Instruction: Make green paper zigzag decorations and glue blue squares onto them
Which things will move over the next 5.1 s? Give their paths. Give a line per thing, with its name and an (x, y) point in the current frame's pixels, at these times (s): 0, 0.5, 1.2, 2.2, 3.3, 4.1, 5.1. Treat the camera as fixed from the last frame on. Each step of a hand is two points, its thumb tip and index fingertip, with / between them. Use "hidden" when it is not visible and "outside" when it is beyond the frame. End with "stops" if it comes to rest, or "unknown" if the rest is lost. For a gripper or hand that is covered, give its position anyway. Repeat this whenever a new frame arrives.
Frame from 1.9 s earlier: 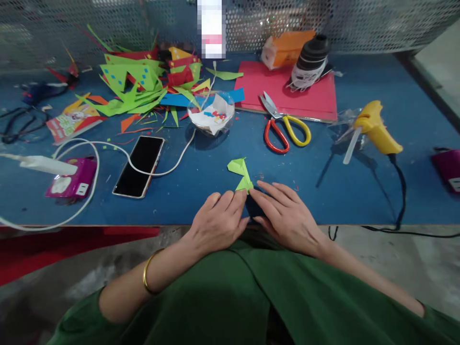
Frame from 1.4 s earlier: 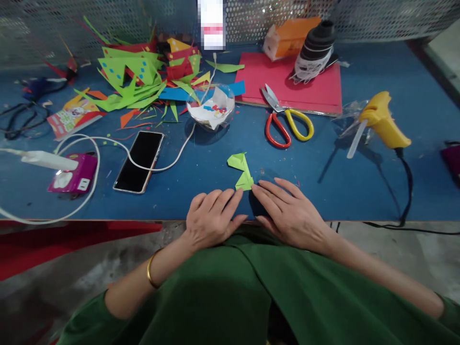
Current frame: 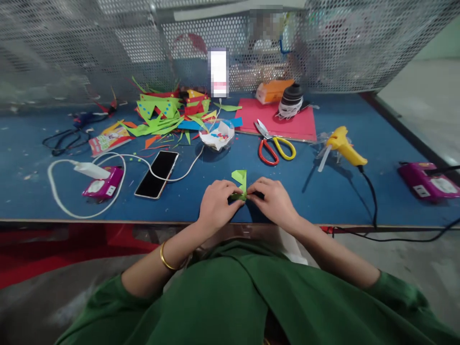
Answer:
folded green paper piece: (241, 184) (238, 153) (242, 157) (230, 154) (233, 152) (234, 153) (239, 147)
left hand: (242, 199)/(242, 194) (222, 138)/(220, 145) (238, 150)/(237, 151) (231, 148)/(232, 155) (232, 148)/(234, 153) (233, 151)/(236, 156) (235, 147)/(236, 154)
right hand: (250, 193)/(248, 194) (245, 136)/(239, 131) (242, 148)/(240, 144) (245, 143)/(244, 137) (240, 143)/(244, 138) (238, 151)/(240, 145) (239, 147)/(243, 143)

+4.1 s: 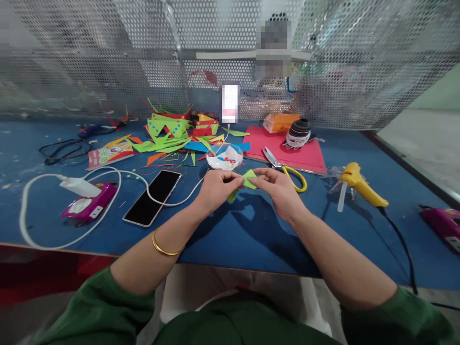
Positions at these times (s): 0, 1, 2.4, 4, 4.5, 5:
yellow hot glue gun: (359, 183) (359, 183) (359, 183) (370, 169) (289, 167) (277, 189)
left hand: (244, 180)/(246, 184) (246, 175)/(246, 182) (246, 174)/(246, 178) (244, 174)/(243, 175) stops
right hand: (251, 181)/(251, 173) (252, 176)/(255, 171) (253, 175)/(254, 174) (344, 177)/(366, 183) (276, 171)/(269, 176) (264, 198)/(264, 193)

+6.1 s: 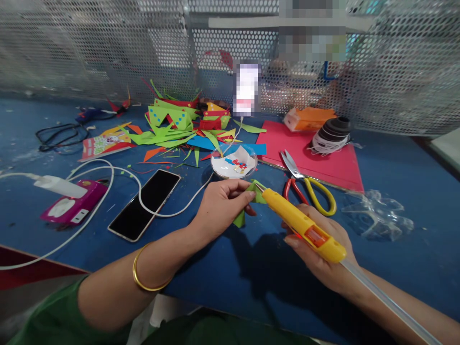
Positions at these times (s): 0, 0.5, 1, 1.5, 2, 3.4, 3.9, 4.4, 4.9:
yellow hot glue gun: (303, 226) (304, 225) (305, 225) (304, 224) (304, 225) (304, 224) (304, 224) (305, 225) (317, 222)
right hand: (284, 234)/(286, 228) (286, 233)/(289, 228) (286, 231)/(289, 229) (285, 231)/(291, 229) (287, 230)/(291, 229) (285, 228)/(294, 230) (286, 228)/(293, 228) (285, 228)/(292, 230) (294, 230)/(292, 228)

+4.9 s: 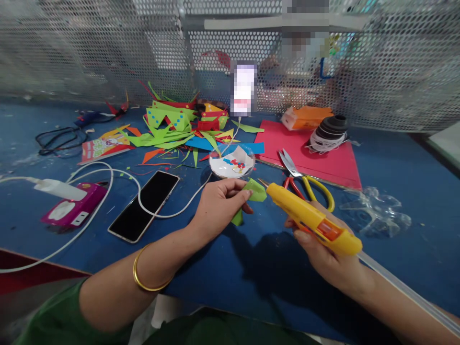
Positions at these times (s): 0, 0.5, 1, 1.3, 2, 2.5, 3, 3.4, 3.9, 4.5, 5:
yellow hot glue gun: (313, 219) (310, 203) (389, 189) (381, 196) (378, 187) (375, 180) stops
left hand: (254, 191)/(256, 192) (255, 192)/(255, 193) (256, 192)/(256, 191) (258, 197)/(259, 197) (245, 191)/(250, 193) stops
right hand: (290, 228)/(289, 226) (289, 210)/(291, 209) (365, 194)/(393, 202) (361, 205)/(383, 210) (235, 156)/(236, 162) (230, 157)/(233, 163) (230, 157)/(233, 162) (231, 154)/(233, 160) (230, 160)/(232, 164) (230, 159)/(231, 164) (230, 153)/(229, 157)

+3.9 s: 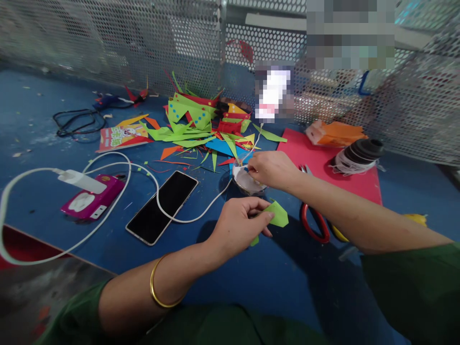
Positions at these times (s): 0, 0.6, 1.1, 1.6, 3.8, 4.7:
folded green paper piece: (275, 217) (275, 217) (273, 215) (272, 213) (281, 225) (281, 225)
left hand: (272, 214)/(278, 214) (273, 214)/(279, 212) (273, 211)/(277, 212) (274, 211)/(278, 210) (278, 224)/(287, 225) (278, 225)/(289, 224)
right hand: (253, 169)/(253, 172) (253, 168)/(252, 173) (257, 164)/(256, 168) (286, 187)/(289, 189) (274, 168)/(260, 166) (265, 167)/(259, 170)

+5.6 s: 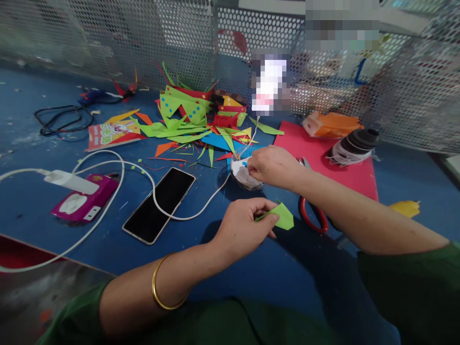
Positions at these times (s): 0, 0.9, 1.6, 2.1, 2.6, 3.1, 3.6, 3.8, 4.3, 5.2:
folded green paper piece: (280, 218) (280, 218) (281, 218) (281, 218) (279, 216) (273, 211) (275, 215) (282, 212) stops
small blue paper square: hidden hidden hidden hidden hidden (307, 177) (287, 218) (293, 215) (292, 216) (288, 217)
left hand: (277, 217)/(285, 217) (277, 218)/(288, 217) (277, 218)/(287, 218) (277, 217)/(287, 217) (276, 215)/(286, 214) (277, 206)/(273, 201) (283, 212)/(276, 206) (286, 214)/(273, 201) (292, 220)/(286, 215) (289, 219)/(286, 220)
right hand: (255, 168)/(254, 173) (266, 159)/(263, 165) (257, 168)/(258, 172) (261, 169)/(262, 175) (263, 162)/(265, 169) (312, 176)/(310, 184) (288, 220)/(287, 222) (294, 214)/(291, 217) stops

